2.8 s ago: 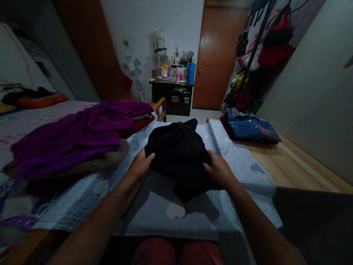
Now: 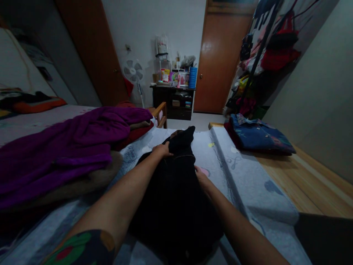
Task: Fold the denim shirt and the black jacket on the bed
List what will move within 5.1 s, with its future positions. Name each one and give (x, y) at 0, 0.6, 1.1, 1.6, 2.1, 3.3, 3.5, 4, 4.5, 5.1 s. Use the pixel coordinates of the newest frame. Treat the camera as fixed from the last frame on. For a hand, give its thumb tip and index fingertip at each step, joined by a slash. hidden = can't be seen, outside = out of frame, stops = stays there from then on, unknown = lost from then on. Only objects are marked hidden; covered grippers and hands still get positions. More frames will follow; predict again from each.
black jacket: (175, 195) (171, 189) (167, 192) (167, 193) (162, 193) (173, 192) (174, 190) (182, 188) (184, 182) (185, 179)
left hand: (173, 155)/(169, 144) (150, 138)/(151, 137) (186, 153)/(181, 149) (166, 152)/(165, 143) (150, 160)/(161, 145) (154, 147)/(156, 139) (150, 142)/(152, 139) (159, 155)/(157, 151) (164, 142)/(168, 134) (167, 134)/(168, 132)
right hand: (187, 171)/(187, 163) (204, 170)/(200, 157) (190, 170)/(187, 165) (185, 174)/(184, 172) (180, 173)/(176, 165) (204, 164)/(203, 159) (213, 154)/(209, 150) (229, 151)/(228, 151) (209, 141)/(208, 138) (206, 142)/(205, 142)

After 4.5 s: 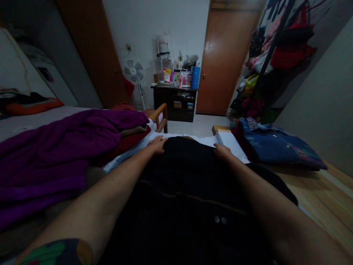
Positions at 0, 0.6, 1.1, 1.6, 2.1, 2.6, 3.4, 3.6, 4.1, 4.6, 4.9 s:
black jacket: (185, 202) (187, 197) (185, 194) (187, 193) (187, 190) (186, 183) (184, 184) (184, 180) (185, 182) stops
left hand: (162, 151)/(167, 141) (166, 141)/(167, 138) (169, 146)/(169, 147) (175, 152)/(176, 151) (162, 138)/(162, 136) (166, 136)/(162, 127) (159, 136)/(156, 133) (159, 130)/(158, 126) (183, 151)/(181, 142) (179, 151)/(176, 144) (193, 163)/(192, 155)
right hand: (216, 150)/(213, 147) (211, 151)/(210, 151) (212, 159)/(213, 158) (219, 145)/(219, 146) (225, 139)/(224, 137) (214, 130)/(216, 129) (204, 141)/(210, 137) (206, 139)/(212, 132) (196, 145)/(199, 140) (198, 149)/(201, 143) (214, 150)/(211, 146)

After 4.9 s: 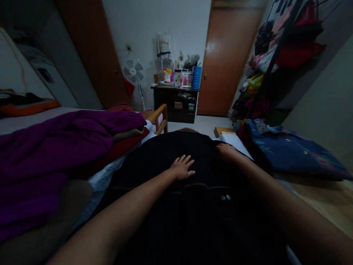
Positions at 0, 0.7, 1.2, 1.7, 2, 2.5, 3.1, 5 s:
black jacket: (185, 195) (184, 205) (186, 214) (184, 216) (183, 222) (185, 213) (184, 217) (180, 219)
left hand: (195, 171)/(194, 161) (198, 193)/(196, 178) outside/(193, 224) outside/(190, 255) outside/(191, 256) outside outside outside
right hand: (219, 156)/(215, 151) (260, 177)/(249, 159) (266, 170)/(266, 159) (287, 199)/(268, 184) (341, 191)/(320, 181) (317, 224)/(307, 201) (307, 248)/(286, 217) outside/(215, 264)

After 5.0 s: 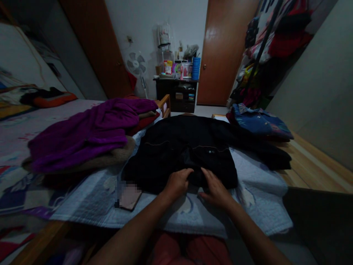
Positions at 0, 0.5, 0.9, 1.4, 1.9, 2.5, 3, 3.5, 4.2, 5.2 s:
black jacket: (184, 152) (185, 151) (186, 153) (187, 155) (189, 150) (191, 156) (190, 157) (190, 156) (191, 156) (198, 155)
left hand: (186, 180)/(195, 172) (178, 179)/(187, 173) (181, 195)/(190, 193) (183, 201)/(190, 196) (181, 183)/(188, 179) (182, 195)/(182, 193) (138, 183)/(150, 170) (116, 175)/(124, 172) (149, 169)/(156, 160) (146, 148)/(151, 140)
right hand: (202, 192)/(201, 169) (213, 182)/(205, 176) (230, 181)/(223, 183) (244, 181)/(246, 170) (267, 166)/(260, 156) (262, 182)/(250, 169) (230, 185)/(217, 174) (196, 186)/(195, 174) (190, 176)/(191, 165) (185, 181)/(185, 168)

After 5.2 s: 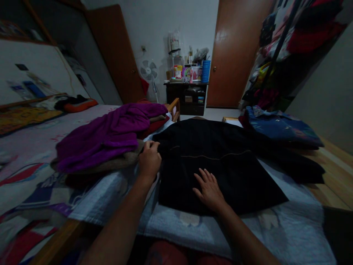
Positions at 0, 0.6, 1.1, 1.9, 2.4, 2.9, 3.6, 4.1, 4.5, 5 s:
black jacket: (208, 162) (209, 163) (209, 162) (206, 162) (202, 162) stops
left hand: (156, 153)/(160, 144) (150, 140)/(150, 136) (152, 137)/(151, 126) (145, 113)/(143, 110) (163, 152)/(165, 151) (189, 158)/(188, 151) (184, 161)/(179, 153) (200, 168)/(199, 158) (200, 168)/(194, 156) (200, 171)/(193, 156)
right hand: (194, 189)/(194, 175) (194, 189)/(194, 175) (194, 188)/(195, 174) (195, 188)/(194, 174) (195, 188)/(194, 174) (197, 181)/(194, 174) (205, 160)/(209, 155) (204, 154)/(203, 154) (208, 150)/(206, 151) (198, 164)/(196, 163)

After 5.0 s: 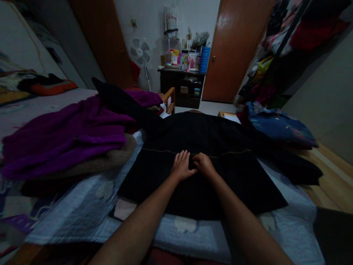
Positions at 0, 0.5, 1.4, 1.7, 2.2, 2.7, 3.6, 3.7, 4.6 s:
left hand: (197, 170)/(190, 153) (198, 170)/(190, 154) (198, 170)/(191, 155) (198, 170)/(191, 155) (195, 171)/(194, 160) (190, 192)/(191, 176) (190, 225)/(196, 192) (190, 225)/(196, 192) (191, 222)/(197, 192)
right hand: (195, 162)/(192, 161) (219, 151)/(216, 153) (226, 158)/(224, 159) (233, 152)/(232, 155) (249, 171)/(250, 177) (245, 174)/(243, 178) (276, 176)/(277, 178) (288, 183)/(285, 181) (252, 170)/(251, 170)

